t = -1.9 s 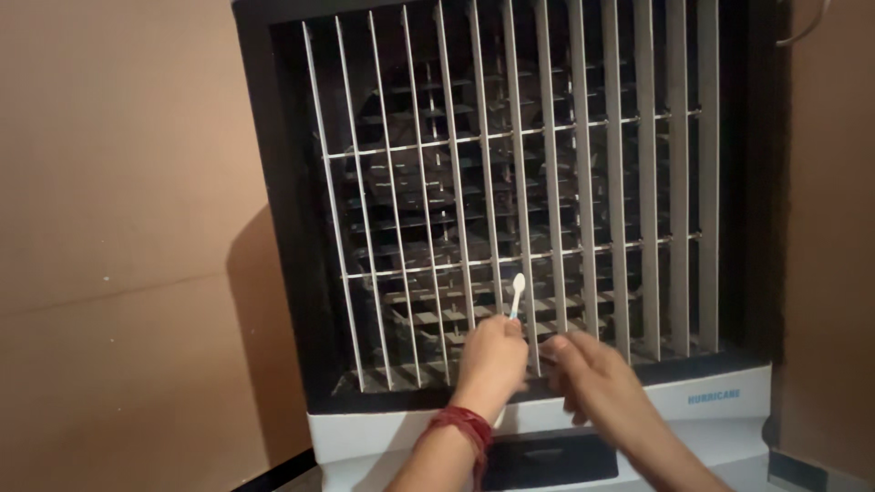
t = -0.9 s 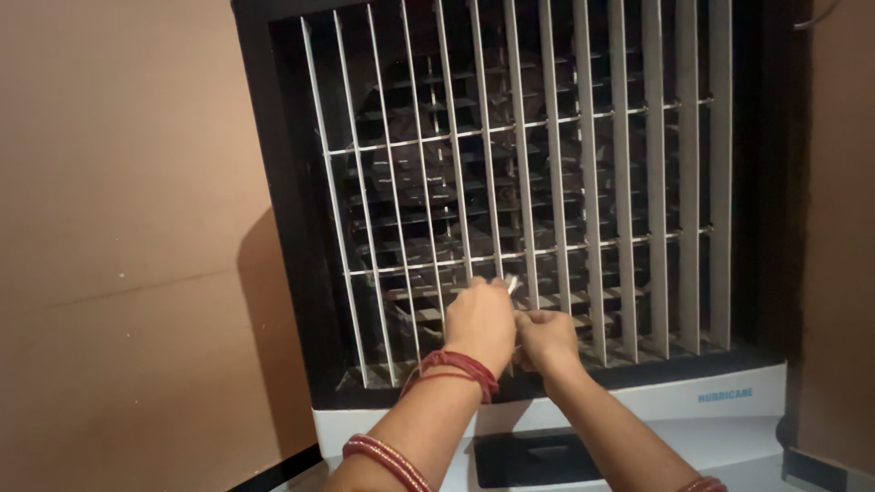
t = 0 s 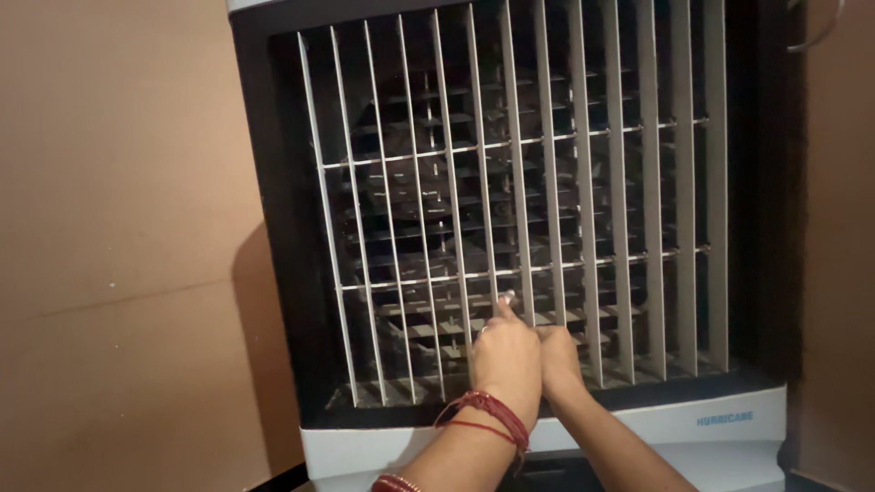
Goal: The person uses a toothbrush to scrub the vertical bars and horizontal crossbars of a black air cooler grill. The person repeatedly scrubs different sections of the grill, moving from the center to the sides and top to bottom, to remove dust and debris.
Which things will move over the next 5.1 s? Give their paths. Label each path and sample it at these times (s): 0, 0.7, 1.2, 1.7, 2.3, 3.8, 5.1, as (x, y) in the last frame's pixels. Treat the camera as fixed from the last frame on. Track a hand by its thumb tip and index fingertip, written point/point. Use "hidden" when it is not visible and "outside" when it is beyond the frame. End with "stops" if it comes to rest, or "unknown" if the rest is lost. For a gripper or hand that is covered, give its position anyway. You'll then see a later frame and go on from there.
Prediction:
blue and white toothbrush: (505, 305) (506, 315) (505, 313) (514, 315) (501, 405) (517, 417) (505, 296)
left hand: (516, 336)/(494, 305) (508, 337)/(502, 339) (518, 332)/(499, 311) (519, 335)/(512, 334) (491, 405)/(507, 399) (509, 409)/(516, 414) (511, 317)/(506, 320)
right hand: (515, 337)/(520, 353) (505, 326)/(508, 356) (513, 341)/(520, 352) (515, 326)/(521, 359) (564, 362)/(564, 366) (615, 405)/(587, 343) (506, 329)/(502, 332)

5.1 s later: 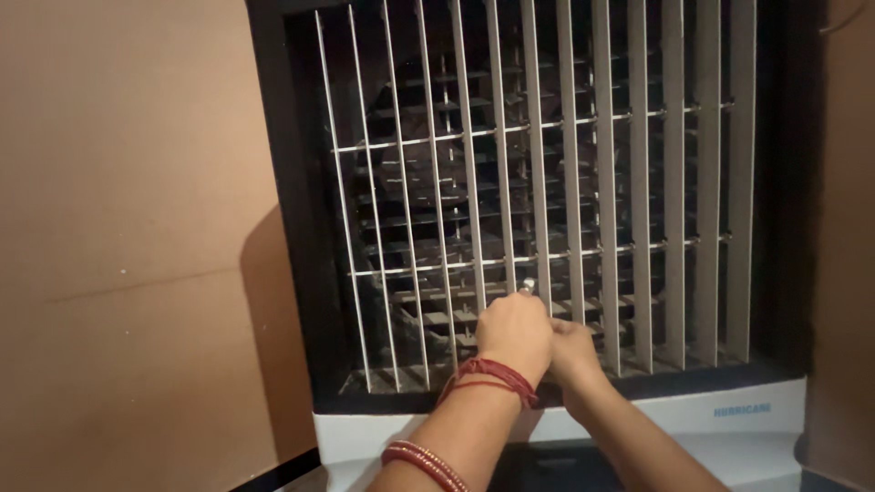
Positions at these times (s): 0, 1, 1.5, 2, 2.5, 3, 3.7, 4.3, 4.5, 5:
blue and white toothbrush: (525, 292) (499, 309) (511, 296) (501, 319) (503, 294) (488, 301) (480, 290) (486, 319) stops
left hand: (532, 315)/(526, 318) (529, 323)/(511, 316) (533, 318)/(524, 318) (512, 367)/(497, 307) (526, 330)/(498, 291) (534, 330)/(503, 308) (524, 332)/(508, 317) (521, 332)/(484, 305) (521, 334)/(485, 305) (513, 330)/(485, 304)
right hand: (526, 327)/(520, 331) (529, 341)/(528, 348) (526, 316)/(526, 329) (526, 305)/(533, 333) (535, 308)/(536, 329) (531, 311)/(523, 322) (524, 313)/(519, 331) stops

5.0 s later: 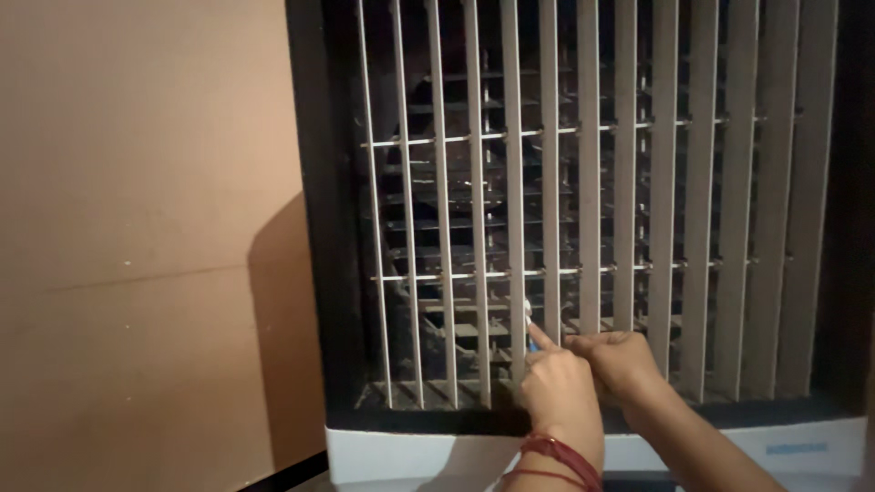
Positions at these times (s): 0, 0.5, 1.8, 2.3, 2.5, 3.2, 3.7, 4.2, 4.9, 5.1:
blue and white toothbrush: (532, 342) (547, 326) (521, 338) (534, 344) (538, 349) (563, 359) (536, 351) (528, 344) (532, 333) (520, 329)
left hand: (561, 357)/(528, 324) (542, 352)/(540, 327) (545, 362)/(516, 321) (560, 388)/(526, 337) (553, 406)/(522, 343) (493, 332)/(476, 318) (480, 287)/(516, 304) (506, 304)/(490, 315) (478, 286)/(518, 290) (475, 291)/(503, 297)
right hand: (574, 339)/(571, 355) (582, 339)/(594, 367) (572, 346)/(576, 363) (568, 346)/(575, 378) (556, 346)/(559, 380) (563, 367)/(562, 357) (537, 372)/(552, 343) (535, 373)/(542, 318) (516, 386)/(536, 323) (511, 371)/(528, 327)

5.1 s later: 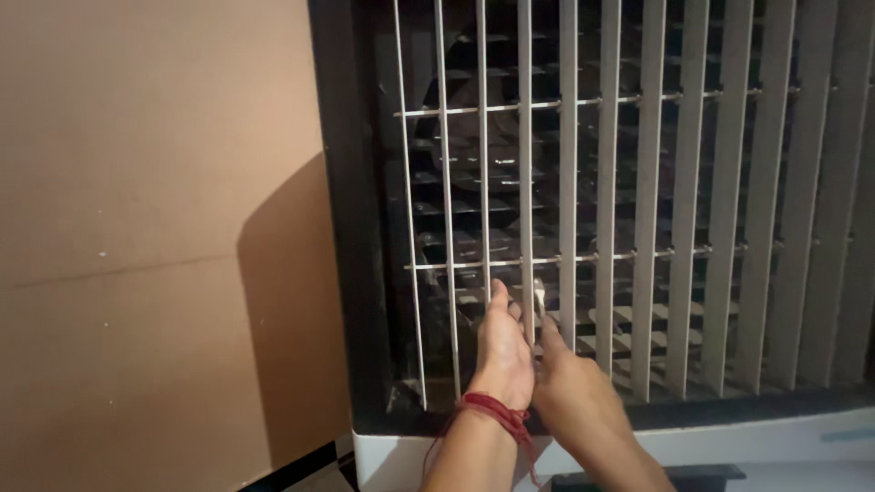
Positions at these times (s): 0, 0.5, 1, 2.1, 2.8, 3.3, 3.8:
blue and white toothbrush: (545, 323) (560, 341) (544, 331) (558, 333) (532, 330) (537, 318) (540, 324)
left hand: (493, 282)/(522, 288) (489, 287)/(535, 297) (488, 289)/(531, 294) (484, 288)/(508, 302) (485, 288)/(523, 292) (481, 292)/(528, 301) (478, 292)/(520, 296)
right hand: (539, 369)/(553, 320) (541, 398)/(564, 329) (549, 384)/(552, 326) (543, 378)/(556, 322) (568, 387)/(537, 318) (558, 363)/(536, 312) (564, 368)/(548, 324)

